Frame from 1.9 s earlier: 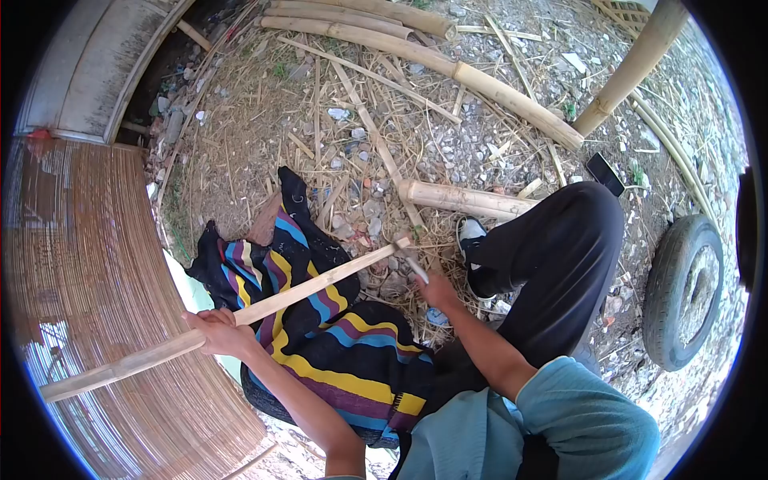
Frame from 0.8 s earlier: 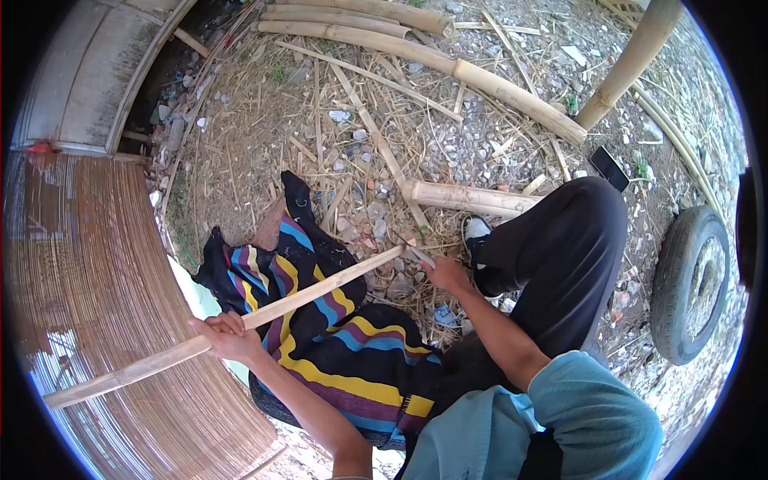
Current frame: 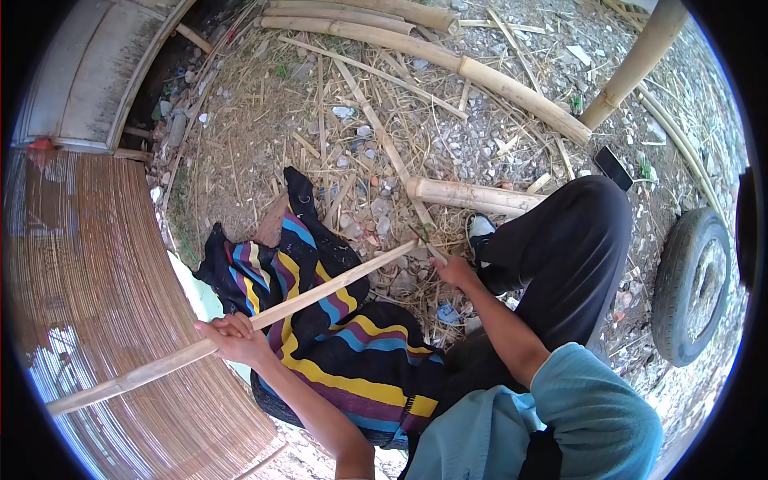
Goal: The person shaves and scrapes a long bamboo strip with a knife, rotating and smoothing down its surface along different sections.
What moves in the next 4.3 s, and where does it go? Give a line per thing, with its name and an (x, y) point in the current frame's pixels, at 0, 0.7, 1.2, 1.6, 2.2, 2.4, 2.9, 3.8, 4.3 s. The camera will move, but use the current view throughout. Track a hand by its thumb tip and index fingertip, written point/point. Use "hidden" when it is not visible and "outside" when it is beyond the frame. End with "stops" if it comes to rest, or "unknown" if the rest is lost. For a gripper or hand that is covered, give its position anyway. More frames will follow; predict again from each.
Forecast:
long bamboo strip: (269, 317) (268, 316) (268, 316) (250, 318) (191, 337) (180, 326) (130, 247) (115, 276) (162, 342)
knife with metal handle: (431, 248) (399, 256) (404, 253) (418, 248) (400, 196) (397, 204) (399, 197) (409, 192) (458, 212)
left hand: (194, 322)/(222, 325) (193, 321)/(222, 325) (193, 319)/(222, 327) (195, 319)/(220, 320) (262, 305)/(264, 292) (268, 294)/(269, 282) (223, 251)/(201, 247) (123, 264)/(119, 258) (106, 326)/(109, 350)
right hand: (432, 256)/(445, 265) (409, 265)/(419, 270) (414, 265)/(424, 270) (421, 259)/(432, 272) (409, 209)/(413, 228) (411, 225)/(418, 237) (410, 212)/(408, 233) (416, 211)/(412, 226) (467, 192)/(448, 212)

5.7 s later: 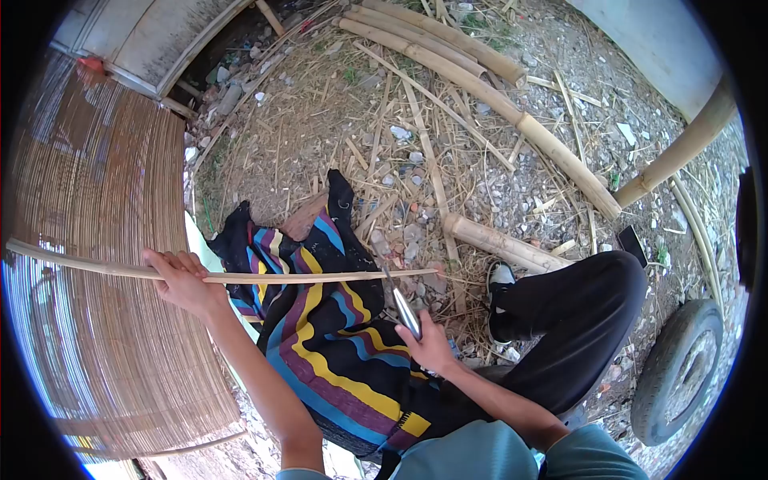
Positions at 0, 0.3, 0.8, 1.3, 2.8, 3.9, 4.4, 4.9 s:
long bamboo strip: (234, 278) (226, 298) (232, 298) (244, 295) (237, 302) (204, 291) (217, 287) (212, 290)
knife with metal handle: (400, 300) (364, 309) (384, 298) (384, 297) (453, 299) (340, 296) (405, 288) (450, 294)
left hand: (146, 245)/(171, 265) (148, 277)/(168, 289) (148, 276)/(171, 295) (147, 274)/(171, 292) (152, 282)/(172, 294) (147, 287)/(187, 274) (148, 280)/(185, 264) (148, 280)/(187, 269)
right hand: (400, 325)/(415, 318) (371, 334)/(382, 329) (390, 319)/(403, 318) (393, 317)/(403, 318) (450, 306)/(459, 314) (354, 324)/(371, 318) (411, 307)/(418, 312) (448, 298)/(451, 316)

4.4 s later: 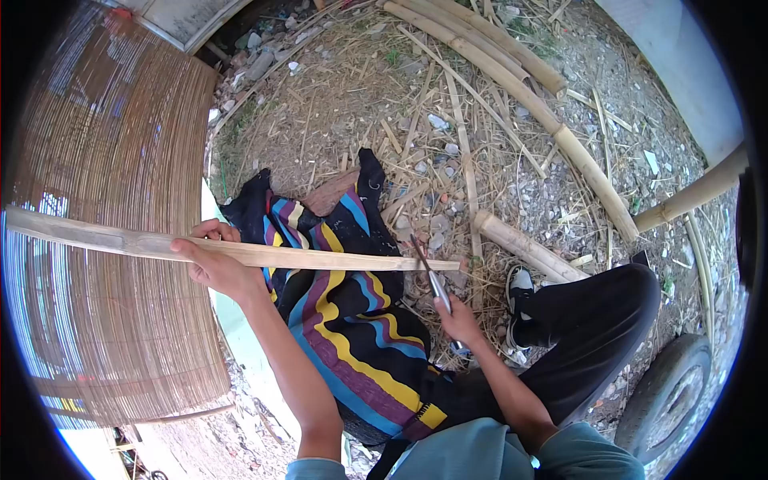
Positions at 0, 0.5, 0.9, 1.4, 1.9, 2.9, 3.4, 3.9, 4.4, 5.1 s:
long bamboo strip: (252, 254) (246, 257) (258, 272) (273, 273) (285, 271) (291, 271) (295, 275) (272, 272) (259, 272) (280, 278)
knife with metal handle: (433, 278) (472, 290) (439, 279) (444, 274) (449, 281) (470, 291) (431, 280) (470, 293) (411, 281) (411, 293)
left hand: (169, 239)/(215, 225) (169, 239)/(218, 230) (171, 252)/(213, 254) (168, 259)/(213, 260) (168, 252)/(213, 255) (172, 248)/(213, 251) (170, 262)/(205, 264) (181, 249)/(209, 269) (184, 240)/(199, 261) (182, 243)/(194, 262)
right hand: (437, 298)/(442, 304) (470, 294)/(469, 312) (440, 291)/(447, 297) (448, 285)/(454, 291) (454, 296)/(461, 298) (471, 301)/(477, 305) (434, 296)/(437, 298) (464, 301)/(468, 315) (415, 306)/(427, 292) (420, 310)/(429, 308)

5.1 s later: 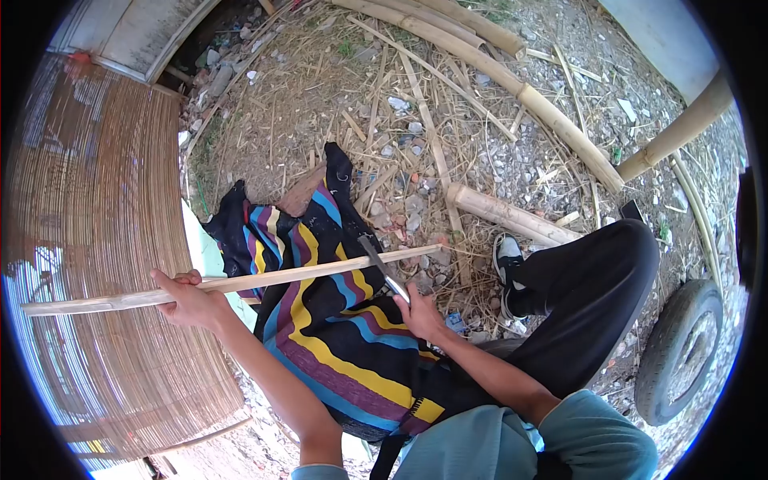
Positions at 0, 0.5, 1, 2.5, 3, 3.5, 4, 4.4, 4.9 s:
long bamboo strip: (246, 282) (254, 280) (259, 279) (261, 275) (245, 277) (256, 271) stops
knife with metal handle: (389, 278) (413, 268) (423, 270) (420, 268) (396, 263) (397, 265) (398, 267) (395, 265) (412, 267)
left hand: (152, 264)/(167, 280) (157, 262)/(167, 275) (160, 263)/(167, 274) (159, 257)/(163, 267) stops
right hand: (400, 294)/(410, 290) (415, 277)/(420, 285) (424, 278)/(428, 286) (422, 274)/(424, 284) (404, 276)/(414, 280) (403, 276)/(408, 276) (406, 277)/(415, 276) (401, 278)/(408, 277) (415, 276)/(419, 282)

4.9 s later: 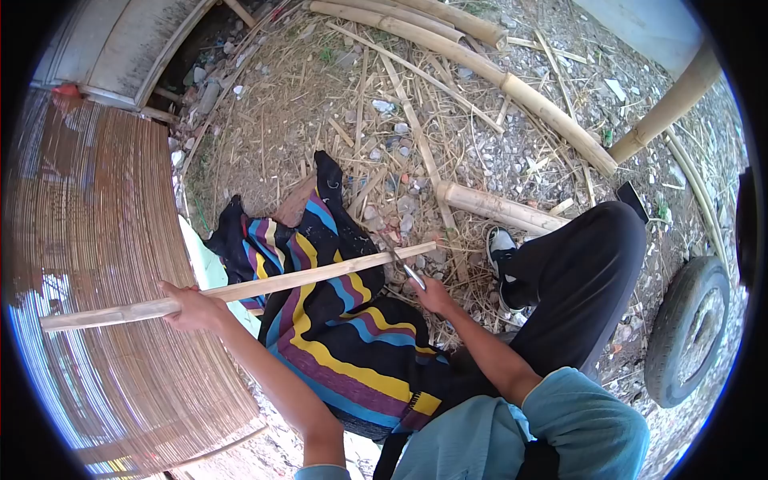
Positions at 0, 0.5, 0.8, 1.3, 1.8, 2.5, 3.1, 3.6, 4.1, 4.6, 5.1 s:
long bamboo strip: (252, 288) (193, 234) (212, 140) (188, 160) (88, 202) (169, 241) (309, 291) (186, 326) (232, 344) (187, 347) (159, 346)
knife with metal handle: (407, 269) (450, 266) (454, 228) (408, 170) (433, 145) (420, 164) (412, 186) (427, 172) (351, 221) (336, 219) (317, 269)
left hand: (161, 277)/(168, 288) (229, 229)/(231, 218) (328, 206)/(334, 200) (288, 202)/(294, 197) (111, 203)/(120, 182) (217, 200)/(197, 196) (330, 277)/(320, 266) (253, 296)/(246, 294) (290, 316)/(293, 318) (109, 406)/(102, 360) (84, 367)/(108, 360)
right hand: (410, 278)/(415, 283) (445, 268)/(451, 283) (451, 232)/(454, 253) (415, 185)/(427, 201) (443, 167)/(438, 187) (410, 194)/(423, 203) (394, 213)/(412, 214) (411, 189)/(421, 204) (341, 267)/(345, 238) (330, 262)/(338, 245) (327, 298)/(333, 290)

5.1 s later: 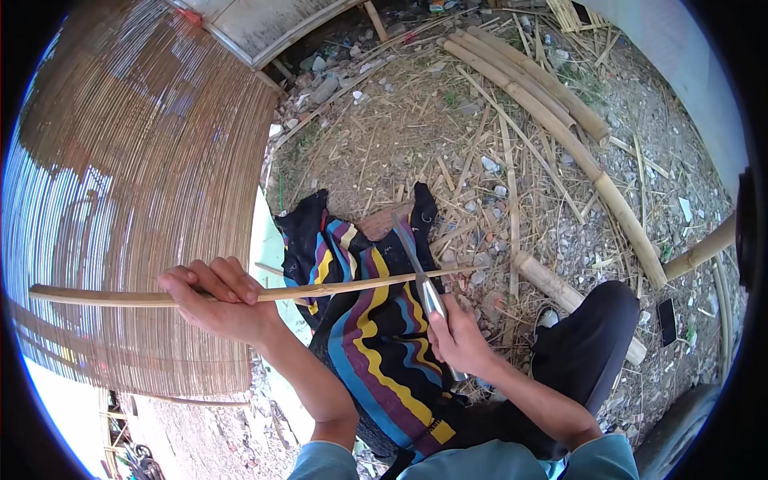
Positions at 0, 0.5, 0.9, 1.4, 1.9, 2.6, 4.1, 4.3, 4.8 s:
long bamboo strip: (274, 294) (274, 298) (283, 299) (298, 289) (295, 292) (283, 289) (264, 294) (255, 292) (285, 293)
knife with metal handle: (426, 286) (417, 307) (439, 295) (430, 295) (431, 295) (421, 299) (420, 290) (411, 290) (501, 307)
left hand: (158, 275)/(195, 282) (159, 277)/(194, 296) (161, 282)/(199, 308) (170, 267)/(201, 295) (170, 271)/(203, 300) (173, 263)/(199, 288) (175, 269)/(198, 295) (176, 265)/(199, 289) (180, 269)/(196, 288)
right hand: (427, 312)/(429, 308) (418, 326)/(430, 321) (437, 309)/(448, 309) (433, 311)/(444, 309) (433, 306)/(442, 305) (425, 312)/(434, 313) (424, 301)/(427, 314) (416, 301)/(418, 311) (497, 304)/(507, 316)

